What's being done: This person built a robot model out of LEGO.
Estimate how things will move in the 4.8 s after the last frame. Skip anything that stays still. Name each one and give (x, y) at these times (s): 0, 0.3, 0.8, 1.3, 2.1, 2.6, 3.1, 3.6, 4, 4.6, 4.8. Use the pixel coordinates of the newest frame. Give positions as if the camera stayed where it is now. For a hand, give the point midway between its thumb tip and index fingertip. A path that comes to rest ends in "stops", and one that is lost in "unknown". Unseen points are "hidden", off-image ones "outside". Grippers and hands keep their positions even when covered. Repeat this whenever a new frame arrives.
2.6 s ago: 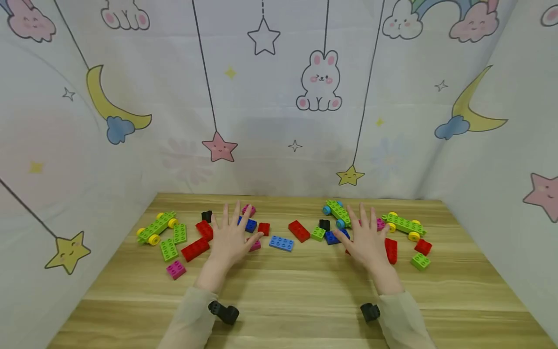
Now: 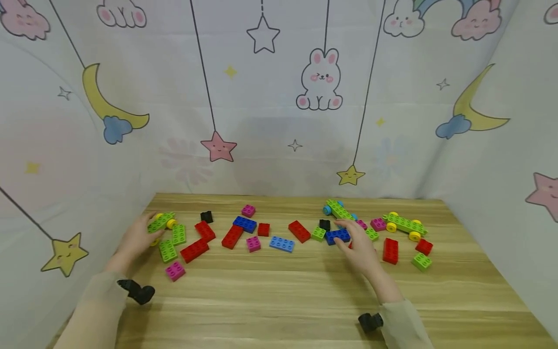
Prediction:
green LEGO car base with yellow wheels: (157, 226) (157, 225) (158, 224) (154, 220) (183, 203) (228, 212) (262, 237) (279, 258) (285, 265) (287, 270) (287, 272)
left hand: (158, 221) (156, 222) (156, 223) (152, 219) (181, 201) (228, 211) (261, 235) (281, 255) (286, 262) (287, 268) unknown
right hand: (328, 230) (329, 230) (329, 230) (328, 231) (321, 231) (312, 233) (307, 241) (300, 250) (298, 259) (299, 269) (299, 269)

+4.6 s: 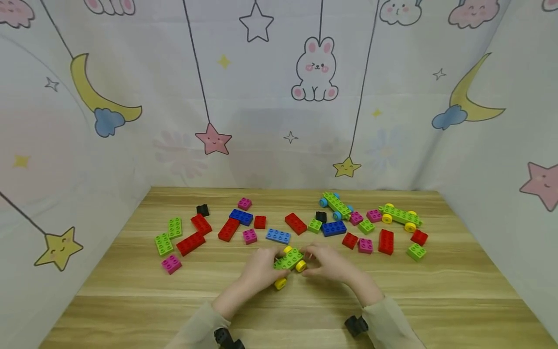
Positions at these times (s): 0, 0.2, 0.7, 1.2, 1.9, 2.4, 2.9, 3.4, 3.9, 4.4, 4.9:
green LEGO car base with yellow wheels: (282, 263) (283, 264) (282, 265) (281, 271) (282, 271) (285, 273) stops

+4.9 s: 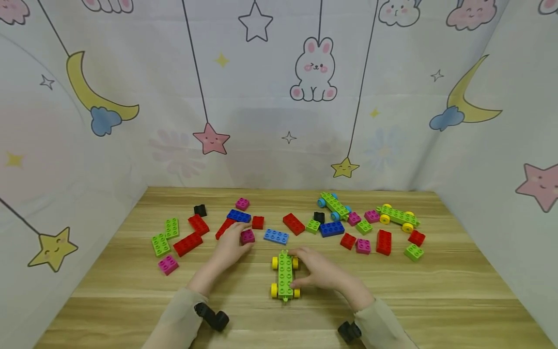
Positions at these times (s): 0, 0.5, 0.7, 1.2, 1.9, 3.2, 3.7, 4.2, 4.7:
small pink square LEGO brick: (248, 237) (248, 236) (249, 236) (254, 237) (278, 243) (284, 260) stops
left hand: (249, 233) (248, 234) (248, 234) (255, 235) (277, 242) (282, 256) (281, 257) (279, 261) (278, 261)

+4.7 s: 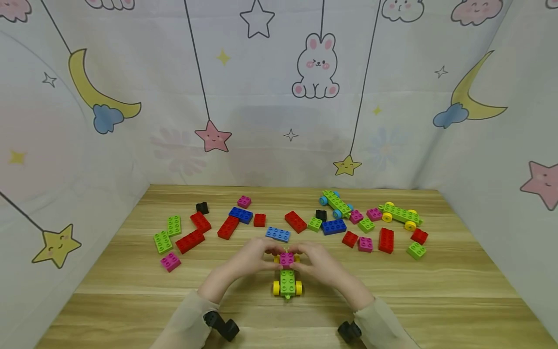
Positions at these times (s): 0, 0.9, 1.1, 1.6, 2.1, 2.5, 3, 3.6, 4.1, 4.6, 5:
left hand: (280, 259) (280, 260) (280, 260) (280, 260) (280, 260) (280, 260) (281, 259) (263, 244) (215, 227) (171, 228) (158, 235)

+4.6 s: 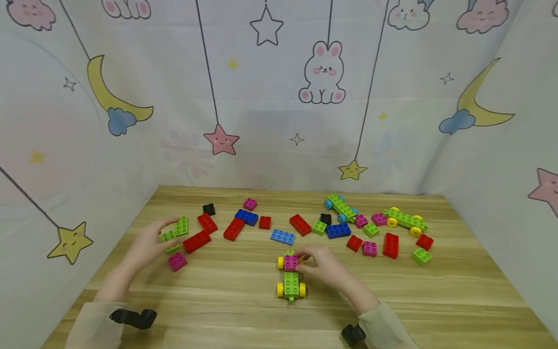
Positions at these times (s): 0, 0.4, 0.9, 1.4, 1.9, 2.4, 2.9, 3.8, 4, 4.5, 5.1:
lime green rectangular LEGO plate: (170, 240) (170, 240) (170, 240) (171, 242) (166, 232) (191, 218) (240, 225) (279, 242) (283, 247) (290, 255) (295, 261)
left hand: (179, 228) (166, 234) (168, 240) (170, 240) (164, 230) (187, 218) (235, 224) (273, 239) (278, 244) (284, 251) (284, 256)

